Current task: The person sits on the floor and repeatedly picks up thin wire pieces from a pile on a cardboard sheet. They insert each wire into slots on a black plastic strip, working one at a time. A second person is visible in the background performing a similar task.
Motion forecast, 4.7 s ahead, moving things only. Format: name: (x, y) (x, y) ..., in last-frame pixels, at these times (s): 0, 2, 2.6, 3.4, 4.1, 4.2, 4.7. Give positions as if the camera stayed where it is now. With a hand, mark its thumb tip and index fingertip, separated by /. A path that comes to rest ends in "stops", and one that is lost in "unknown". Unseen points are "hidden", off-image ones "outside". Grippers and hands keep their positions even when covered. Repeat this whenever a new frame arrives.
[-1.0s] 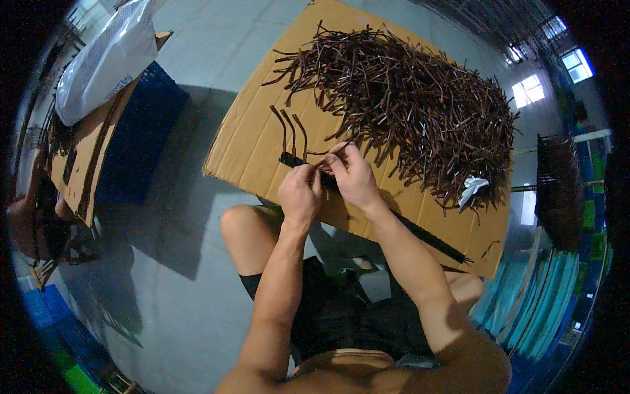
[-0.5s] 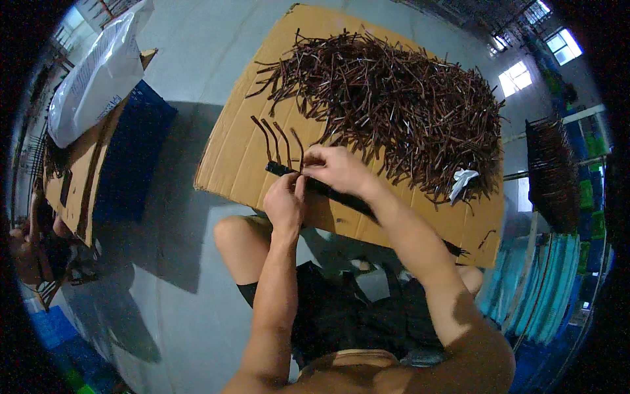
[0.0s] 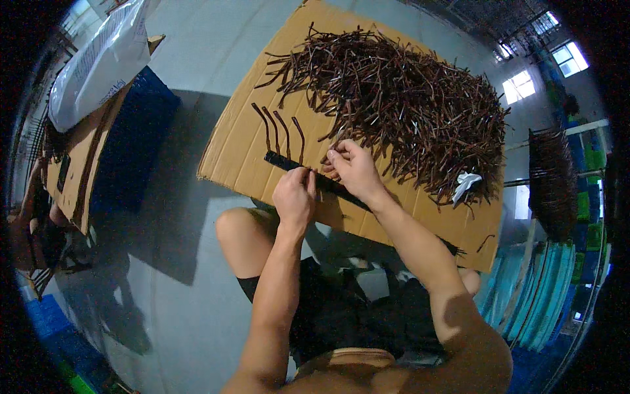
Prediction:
black slotted plastic strip: (362, 201) (352, 198) (350, 197) (346, 191) (353, 197) stops
bent brown wire piece: (303, 138) (262, 135) (275, 132) (269, 128) hidden hidden hidden
bent brown wire piece: (332, 148) (281, 141) (291, 139) (280, 134) hidden hidden hidden
bent brown wire piece: hidden (348, 142) (328, 150) (300, 138) (287, 138) (288, 138) (282, 138)
bent brown wire piece: hidden hidden hidden (356, 127) (326, 153) (329, 152) (325, 147)
left hand: (313, 172)/(306, 169) (300, 170)/(292, 169) (311, 171)/(307, 171) (313, 174)/(307, 169) (310, 171)/(305, 173) stops
right hand: (330, 153)/(328, 153) (355, 153)/(350, 142) (324, 159)/(327, 155) (360, 137)/(355, 132) (325, 161)/(324, 157) stops

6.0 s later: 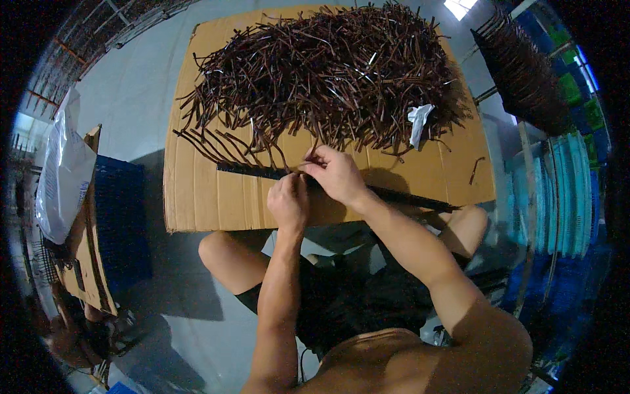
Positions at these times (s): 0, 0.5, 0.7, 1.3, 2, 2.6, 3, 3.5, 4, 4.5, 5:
black slotted plastic strip: (333, 187) (321, 182) (318, 181) (318, 184) (319, 184) (296, 184) (300, 181) stops
bent brown wire piece: (312, 150) (281, 160) (277, 156) (275, 155) hidden hidden hidden hidden hidden hidden hidden
bent brown wire piece: hidden hidden (348, 110) (305, 151) (297, 161) (263, 162) (268, 157) hidden hidden hidden hidden
bent brown wire piece: hidden hidden hidden hidden hidden (306, 144) (311, 146) (294, 153) (291, 154) (267, 157) hidden
bent brown wire piece: hidden hidden hidden hidden hidden hidden hidden hidden hidden (298, 156) (285, 163)
left hand: (301, 176)/(296, 176) (292, 179)/(287, 177) (294, 175)/(285, 171) (294, 176)/(289, 175) (295, 176)/(291, 176) (283, 177)/(276, 175) (288, 176)/(280, 174) stops
right hand: (307, 163)/(310, 160) (315, 147)/(320, 140) (341, 130)/(352, 117) (297, 166)/(300, 161) (294, 169)/(298, 163) (297, 160)/(311, 160) (306, 157)/(308, 154) (289, 166)/(290, 160) (286, 168)/(288, 162) (291, 166)/(291, 159) (285, 171)/(285, 163)

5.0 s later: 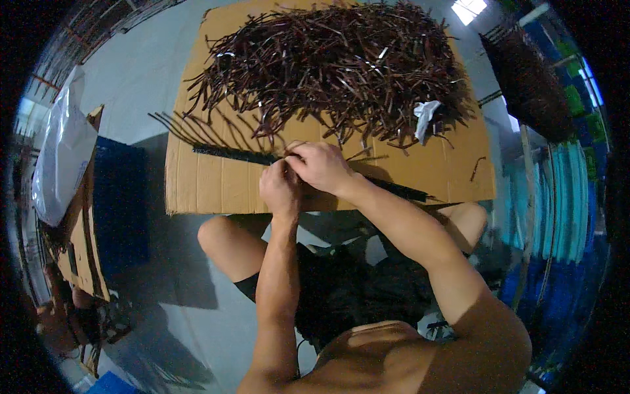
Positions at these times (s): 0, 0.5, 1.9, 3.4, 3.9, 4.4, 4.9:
black slotted plastic strip: (307, 167) (300, 169) (279, 165) (280, 164) (277, 164) (274, 166) (271, 163)
bent brown wire piece: (290, 149) (272, 146) hidden hidden hidden hidden hidden
bent brown wire piece: hidden (341, 138) (255, 136) hidden hidden hidden hidden
bent brown wire piece: hidden hidden (307, 120) (255, 132) hidden hidden hidden
bent brown wire piece: hidden hidden hidden (313, 100) (296, 134) (276, 146) (271, 143)
right hand: (291, 156)/(291, 149) (345, 155)/(342, 147) (307, 129)/(305, 126) (308, 107)/(311, 105) (293, 148)/(297, 143) (282, 159)/(286, 152) (308, 120)/(301, 116)

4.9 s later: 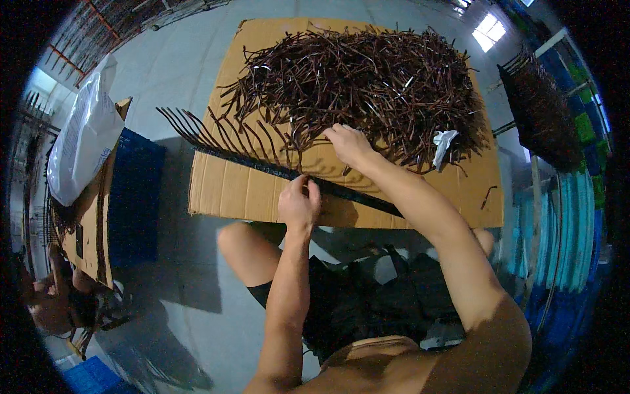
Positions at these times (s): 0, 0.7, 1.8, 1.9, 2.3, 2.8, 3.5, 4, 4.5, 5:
black slotted plastic strip: (297, 177) (293, 177) (288, 177) (289, 176) (288, 175) (293, 177) (278, 173) stops
bent brown wire piece: (323, 136) (325, 153) (291, 154) hidden hidden hidden hidden hidden hidden hidden
bent brown wire piece: hidden hidden (326, 153) (328, 153) (321, 156) (300, 157) (298, 158) hidden hidden hidden
bent brown wire piece: hidden hidden hidden hidden hidden (367, 140) (321, 154) (324, 157) (306, 164) (298, 161)
right hand: (335, 140)/(329, 136) (315, 168)/(318, 166) (315, 170)/(316, 166) (317, 169)/(318, 166) (315, 172)/(317, 169) (364, 152)/(368, 143) (312, 170)/(316, 167) (311, 170)/(316, 168) (309, 177)/(311, 170) (325, 158)/(327, 156)

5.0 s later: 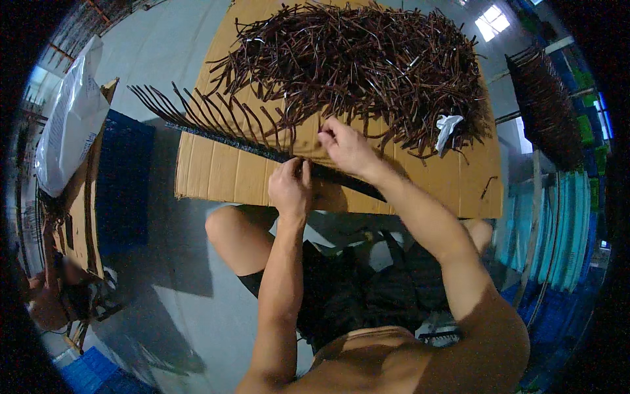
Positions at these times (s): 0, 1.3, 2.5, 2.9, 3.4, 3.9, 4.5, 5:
black slotted plastic strip: (272, 154) (261, 146) (257, 147) (253, 147) (253, 147) (256, 148) (251, 146) (249, 147)
bent brown wire piece: (321, 126) (297, 132) hidden hidden hidden hidden hidden hidden
bent brown wire piece: hidden (326, 133) (290, 128) hidden hidden hidden hidden hidden
bent brown wire piece: hidden hidden (345, 113) (319, 140) (318, 137) (295, 141) hidden hidden
bent brown wire piece: hidden hidden hidden hidden hidden (341, 93) (321, 150) (322, 140)
right hand: (323, 136)/(325, 134) (312, 149)/(313, 145) (340, 124)/(342, 116) (313, 141)/(317, 141) (310, 141)/(315, 143) (337, 103)/(339, 94) (318, 144)/(321, 141) (316, 148)/(315, 141)

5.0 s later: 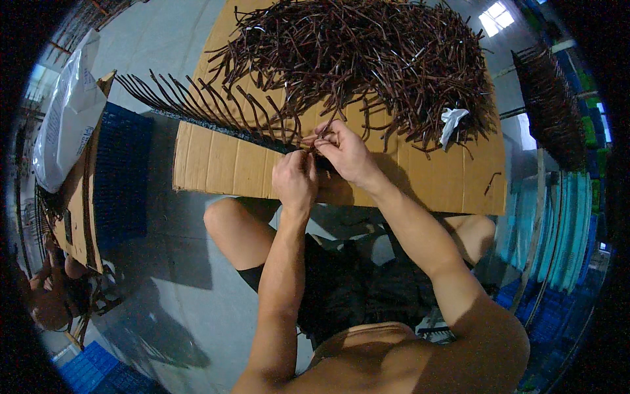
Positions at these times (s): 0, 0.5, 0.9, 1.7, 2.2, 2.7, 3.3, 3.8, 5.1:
bent brown wire piece: (323, 131) (282, 139) (280, 142) hidden hidden hidden hidden hidden hidden
bent brown wire piece: hidden hidden (288, 120) (318, 137) (303, 138) (300, 137) hidden hidden hidden
bent brown wire piece: hidden hidden hidden hidden (321, 110) (340, 139) (342, 144) (312, 144) (304, 137)
left hand: (311, 155)/(305, 154) (292, 156)/(287, 159) (299, 165)/(292, 162) (302, 160)/(296, 160) (309, 167)/(302, 162) (312, 169)/(307, 165) stops
right hand: (317, 139)/(316, 132) (294, 127)/(286, 122) (289, 133)/(290, 136) (308, 149)/(309, 145) (314, 124)/(317, 121) (324, 153)/(324, 150) (325, 156)/(324, 153) (316, 159)/(317, 153) (318, 155)/(319, 151)

